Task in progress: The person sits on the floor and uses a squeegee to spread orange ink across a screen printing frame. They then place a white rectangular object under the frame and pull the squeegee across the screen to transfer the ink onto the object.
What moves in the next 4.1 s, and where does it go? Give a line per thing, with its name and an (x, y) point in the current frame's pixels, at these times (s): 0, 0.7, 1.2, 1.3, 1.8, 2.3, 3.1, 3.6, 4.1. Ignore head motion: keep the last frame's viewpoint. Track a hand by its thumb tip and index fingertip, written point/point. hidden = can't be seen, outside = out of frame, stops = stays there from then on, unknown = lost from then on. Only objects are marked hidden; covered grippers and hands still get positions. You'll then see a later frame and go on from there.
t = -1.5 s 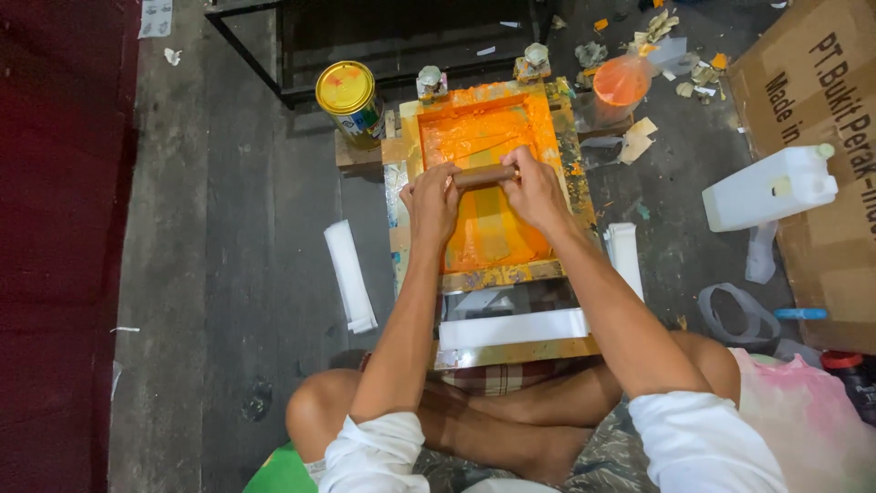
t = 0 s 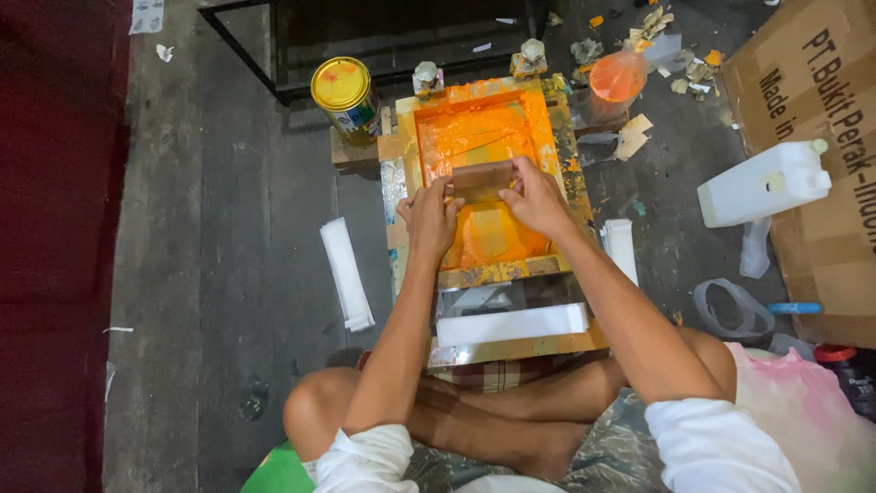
wooden squeegee: (482, 179) (489, 226) (488, 238) (488, 231) (484, 179) (485, 199) (487, 225) (481, 174) (483, 213)
left hand: (459, 200)/(451, 181) (459, 236)/(459, 224) (465, 257)/(457, 237) (467, 250)/(456, 228) (453, 193)/(451, 181) (452, 214)/(455, 198) (466, 243)/(455, 220) (450, 184)/(451, 170) (452, 226)/(454, 210)
right hand: (501, 196)/(507, 168) (514, 232)/(508, 215) (514, 249)/(511, 220) (513, 245)/(512, 211) (502, 186)/(506, 166) (509, 206)/(509, 190) (515, 237)/(516, 204) (502, 177)/(509, 161) (511, 216)/(512, 206)

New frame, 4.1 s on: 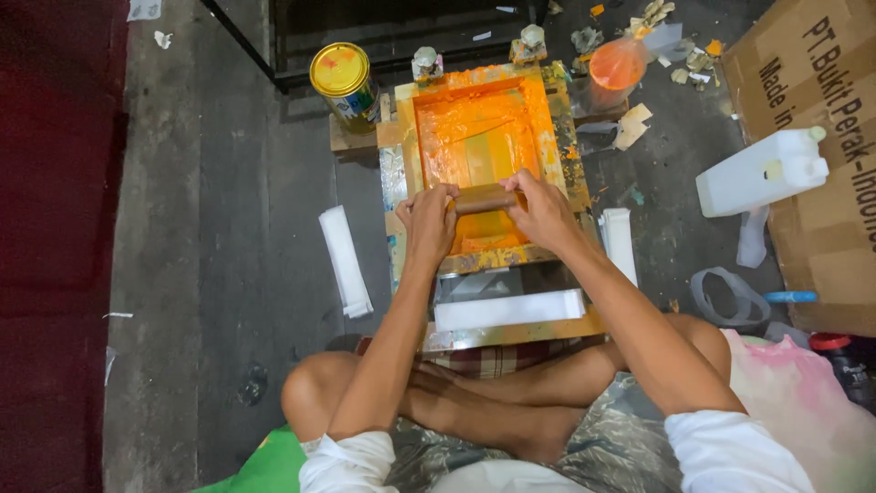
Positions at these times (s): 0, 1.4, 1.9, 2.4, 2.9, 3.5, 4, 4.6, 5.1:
wooden squeegee: (483, 200) (480, 169) (491, 236) (483, 197) (477, 166) (489, 234) (543, 195) (552, 203) (552, 203)
orange-inked screen printing frame: (480, 168) (480, 168) (480, 168) (480, 168) (480, 168) (480, 168) (480, 168) (476, 167) (479, 126)
left hand: (452, 213)/(454, 197) (448, 183)/(451, 167) (455, 247)/(460, 232) (458, 217)/(451, 191) (445, 181)/(450, 165) (456, 249)/(458, 235) (465, 247)/(425, 210) (443, 277)/(412, 232) (405, 203)/(356, 155)
right hand: (510, 202)/(512, 192) (502, 174)/(506, 157) (516, 242)/(514, 226) (510, 209)/(509, 177) (502, 168)/(502, 155) (518, 247)/(511, 229) (540, 216)/(555, 213) (562, 244)/(567, 245) (494, 280)/(489, 254)

